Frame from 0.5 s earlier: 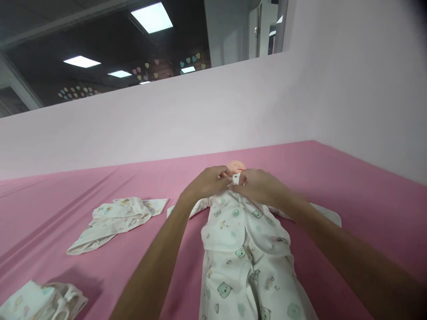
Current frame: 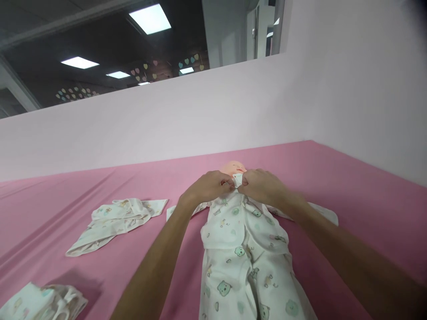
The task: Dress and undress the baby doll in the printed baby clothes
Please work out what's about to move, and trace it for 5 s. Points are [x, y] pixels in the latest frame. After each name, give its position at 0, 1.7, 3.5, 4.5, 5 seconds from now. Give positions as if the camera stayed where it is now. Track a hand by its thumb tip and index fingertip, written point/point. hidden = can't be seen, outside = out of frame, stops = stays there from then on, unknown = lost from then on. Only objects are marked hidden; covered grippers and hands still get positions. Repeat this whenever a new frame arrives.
white printed baby shirt: [244, 220] [246, 220] [272, 206] [197, 221] [203, 224]
left hand: [232, 188]/[236, 196] [237, 205]/[239, 207] [181, 196]/[182, 197] [181, 204]/[179, 212] [181, 209]/[180, 213]
right hand: [247, 189]/[252, 190] [251, 200]/[256, 201] [330, 201]/[342, 210] [210, 204]/[203, 192] [209, 203]/[203, 197]

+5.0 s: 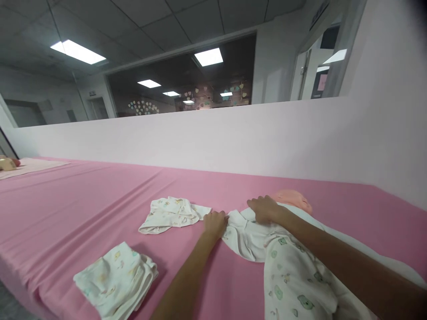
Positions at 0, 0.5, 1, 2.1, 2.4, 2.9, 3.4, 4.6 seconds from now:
white printed baby shirt: [246, 237] [251, 239] [253, 236] [345, 243] [358, 241] [369, 247] [370, 248] [372, 255]
baby doll with white body: [294, 235] [300, 236] [308, 236] [294, 225] [294, 225] [298, 232] [300, 230] [296, 227]
left hand: [227, 216]/[222, 220] [228, 215]/[223, 219] [228, 216]/[223, 221] [236, 195]/[233, 201] [330, 209]/[329, 211] [326, 221]/[330, 218] [344, 228]/[333, 225] [354, 242]/[360, 234]
right hand: [257, 218]/[249, 211] [249, 215]/[248, 210] [256, 206]/[254, 201] [406, 250]/[416, 269] [409, 252]/[422, 271] outside [420, 243]/[423, 251] [386, 244]/[378, 243]

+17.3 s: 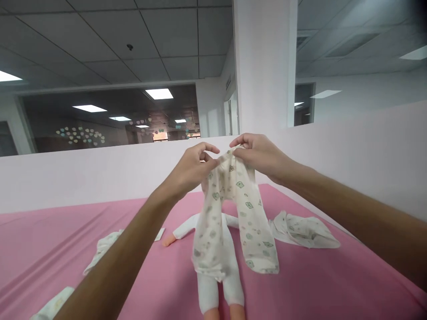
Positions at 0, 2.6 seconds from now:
white printed baby pants: [232, 209] [247, 227]
left hand: [219, 160]/[218, 153] [249, 257]/[233, 236]
right hand: [236, 152]/[232, 148] [244, 146]/[238, 134]

